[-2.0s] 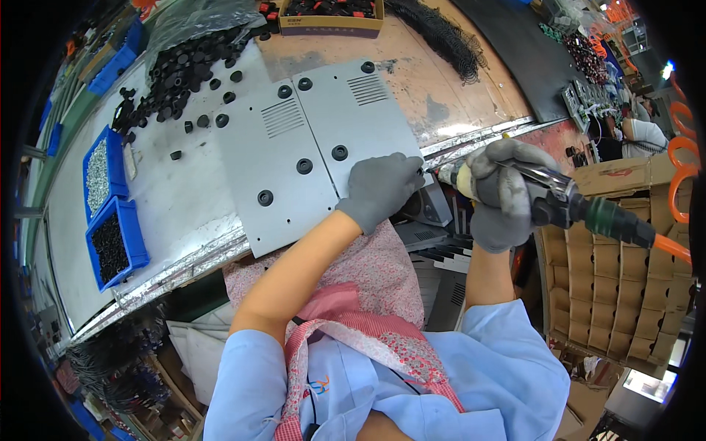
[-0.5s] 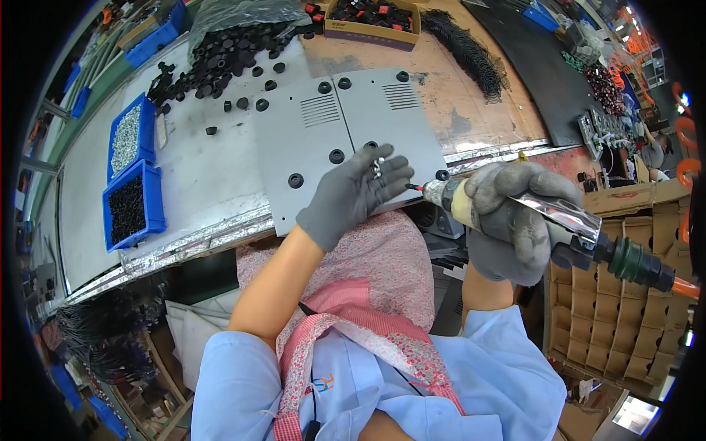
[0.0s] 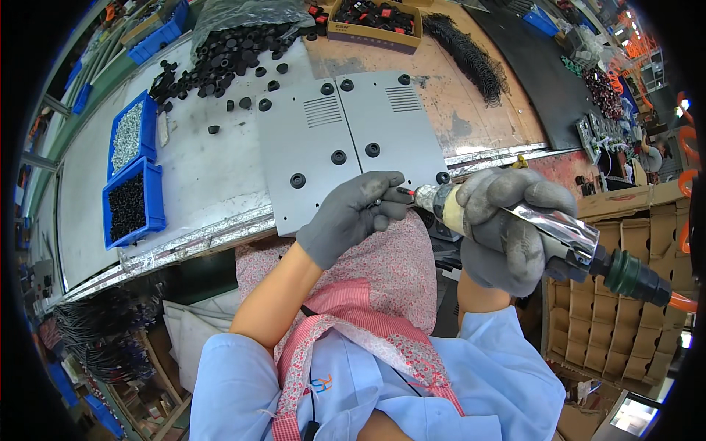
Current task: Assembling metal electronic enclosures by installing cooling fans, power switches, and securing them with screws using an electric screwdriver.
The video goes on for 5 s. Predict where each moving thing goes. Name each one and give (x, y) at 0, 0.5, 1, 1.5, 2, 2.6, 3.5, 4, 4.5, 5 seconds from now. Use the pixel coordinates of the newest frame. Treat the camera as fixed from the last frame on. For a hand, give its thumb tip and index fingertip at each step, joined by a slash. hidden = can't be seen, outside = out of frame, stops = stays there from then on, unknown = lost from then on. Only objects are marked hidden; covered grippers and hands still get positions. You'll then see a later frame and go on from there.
powered screwdriver with orange hose: (541, 234) (534, 233) (526, 252) (536, 221) (485, 190) (471, 180) (502, 232) (498, 240) (492, 243) (505, 222)
round black rubber foot: (373, 150) (373, 150) (373, 150) (374, 149) (381, 196) (384, 197) (382, 194) stops
handful of small silver screws: (377, 202) hidden hidden hidden hidden hidden (358, 206) hidden hidden hidden
left hand: (379, 178)/(398, 180) (373, 165)/(394, 199) (374, 171)/(394, 195) (376, 157)/(365, 151) (381, 208)/(379, 190) (387, 207)/(385, 189) (359, 176)/(386, 188) (360, 172)/(378, 204) (360, 177)/(379, 202) (345, 155)/(332, 138)
right hand: (531, 278)/(545, 189) (527, 263)/(541, 193) (512, 281)/(542, 207) (544, 238)/(576, 166) (431, 184)/(446, 154) (415, 184)/(423, 152) (504, 270)/(517, 189) (507, 300)/(517, 203) (490, 279)/(514, 204) (510, 250)/(547, 172)

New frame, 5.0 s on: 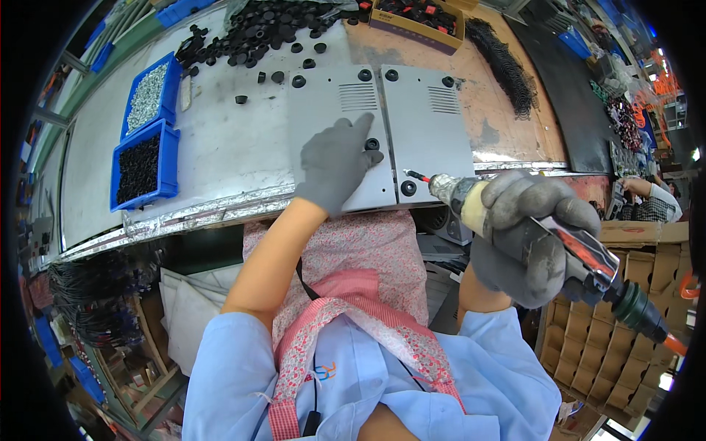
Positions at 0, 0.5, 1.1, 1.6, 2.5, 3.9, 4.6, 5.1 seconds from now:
powered screwdriver with orange hose: (546, 237) (511, 221) (482, 186) (534, 247) (527, 262) (505, 251) (439, 250) (368, 184)
round black rubber foot: (372, 146) (386, 192) (389, 200) (405, 181) stops
round black rubber foot: (325, 164) (325, 164) (325, 164) (325, 164) (325, 164) (325, 164) (309, 202) (316, 201)
handful of small silver screws: hidden hidden hidden (339, 160) (377, 197) hidden hidden hidden
left hand: (377, 145)/(366, 125) (384, 205)/(385, 185) (388, 205)/(385, 188) (321, 121)/(356, 129) (375, 173)/(399, 178) (374, 168)/(382, 168) (323, 207)/(313, 191) (326, 211)/(318, 190)
right hand: (544, 264)/(591, 199) (469, 213)/(492, 171) (411, 187)/(430, 156) (522, 281)/(540, 203) (496, 284)/(516, 211) (496, 280)/(525, 201) (429, 269)/(441, 197) (313, 195)/(319, 155)

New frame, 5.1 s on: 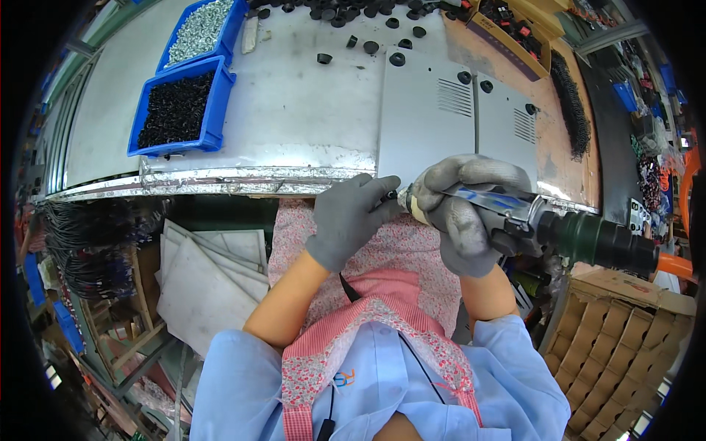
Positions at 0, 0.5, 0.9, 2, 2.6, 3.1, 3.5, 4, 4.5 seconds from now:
powered screwdriver with orange hose: (518, 217) (502, 203) (591, 309) (460, 221) (488, 281) (486, 299) (488, 308) (492, 293) (498, 282)
round black rubber foot: (390, 195) (394, 195) hidden hidden hidden hidden (470, 204) stops
left hand: (397, 207)/(394, 184) (398, 203)/(398, 182) (459, 218)/(465, 198) (417, 133)/(424, 117) (459, 153)/(471, 143) (496, 214)/(500, 195) (518, 252)/(521, 238) (512, 239)/(515, 236) (500, 230)/(503, 234)
right hand: (450, 207)/(470, 168) (425, 207)/(446, 169) (556, 307)/(571, 250) (440, 256)/(475, 210) (460, 311)/(484, 281) (465, 326)/(492, 296) (467, 338)/(495, 304) (474, 315)/(496, 290) (481, 308)/(500, 287)

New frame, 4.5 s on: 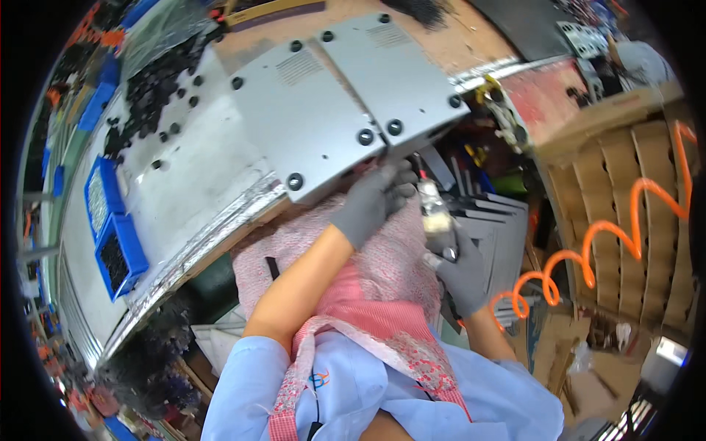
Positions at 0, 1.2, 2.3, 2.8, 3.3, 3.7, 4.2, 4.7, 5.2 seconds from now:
powered screwdriver with orange hose: (436, 218) (448, 202) (416, 211) (411, 203) (384, 245) (391, 249) (409, 266) (427, 209) (431, 203)
left hand: (395, 166)/(408, 166) (97, 195)/(97, 198) (87, 200)/(91, 189) (241, 186)/(261, 172) (296, 166)/(314, 174) (329, 170)/(345, 180) (359, 172)/(368, 179) (361, 210)/(374, 201) (361, 204)/(374, 199)
right hand: (428, 259)/(446, 222) (432, 232)/(454, 205) (410, 238)/(432, 200) (403, 228)/(425, 190) (382, 275)/(400, 220) (390, 283)/(402, 230) (420, 283)/(403, 245) (427, 228)/(438, 194) (421, 230)/(444, 187)

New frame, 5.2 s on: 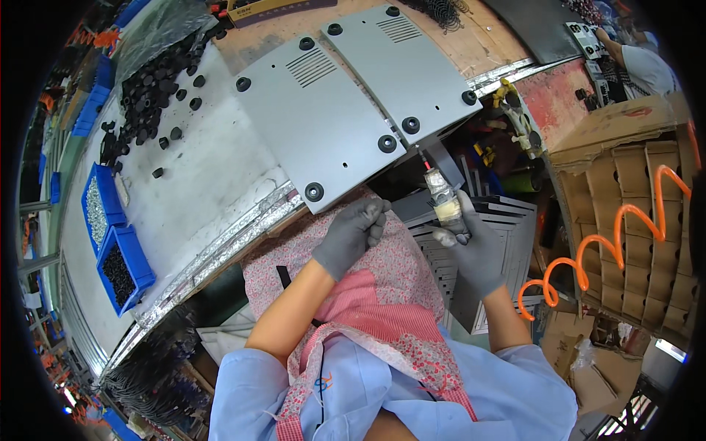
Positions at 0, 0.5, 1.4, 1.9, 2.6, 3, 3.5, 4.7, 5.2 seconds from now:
powered screwdriver with orange hose: (447, 207) (446, 206) (396, 272) (371, 261) (365, 260) (489, 193) (556, 104) (523, 88) (523, 88)
gray bent metal enclosure panel: (317, 119) (317, 119) (317, 119) (317, 119) (317, 119) (317, 119) (317, 119) (317, 119) (307, 144)
gray bent metal enclosure panel: (402, 72) (402, 72) (402, 72) (402, 72) (402, 72) (402, 72) (402, 72) (400, 69) (414, 90)
left hand: (376, 209)/(388, 203) (360, 207)/(370, 201) (341, 207)/(358, 209) (307, 202)/(349, 204) (315, 198)/(346, 198) (318, 204)/(341, 201) (274, 228)/(301, 217) (336, 213)/(344, 208) (312, 233)/(311, 219)
right hand: (438, 235)/(460, 191) (441, 231)/(460, 192) (401, 298)/(407, 254) (378, 286)/(389, 240) (366, 286)/(382, 237) (477, 214)/(501, 175) (542, 96)/(538, 93) (448, 122)/(444, 121) (433, 132)/(428, 128)

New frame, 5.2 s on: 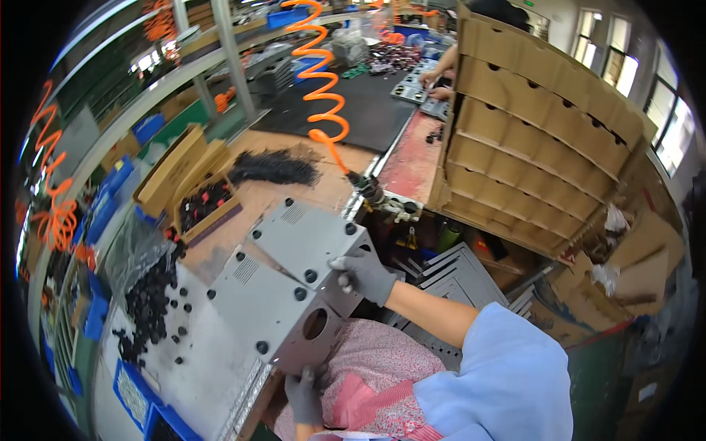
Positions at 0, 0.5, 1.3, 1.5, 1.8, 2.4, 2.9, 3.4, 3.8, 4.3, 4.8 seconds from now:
gray bent metal enclosure panel: (270, 309) (184, 310) (193, 312) (191, 313) (191, 312) (193, 318) (190, 336) stops
gray bent metal enclosure panel: (311, 243) (265, 238) (254, 266) (254, 266) (254, 266) (254, 266) (254, 266) (254, 266) (254, 266) (254, 266) (244, 276)
black cooling fan: hidden hidden hidden hidden hidden (601, 65) (379, 193) (264, 357) (232, 326) (198, 286) (220, 334)
black cooling fan: hidden hidden hidden hidden hidden (600, 64) (383, 173) (296, 335) (281, 331) (235, 309) (260, 357)
left hand: (306, 366)/(303, 360) (223, 363)/(210, 366) (216, 310)/(200, 307) (213, 310)/(198, 308) (214, 312)/(197, 308) (214, 312)/(197, 305) (228, 329)/(211, 315) (264, 337)/(297, 307) (257, 340)/(276, 295) (224, 315)/(227, 298) (245, 361)/(249, 343)
right hand: (335, 260)/(334, 259) (294, 286)/(284, 279) (608, 90)/(604, 82) (602, 90)/(592, 76) (608, 89)/(592, 76) (599, 64)/(609, 64) (433, 154)/(398, 121) (310, 327)/(288, 298) (298, 308)/(291, 282) (234, 264)/(233, 248) (253, 281)/(241, 271)

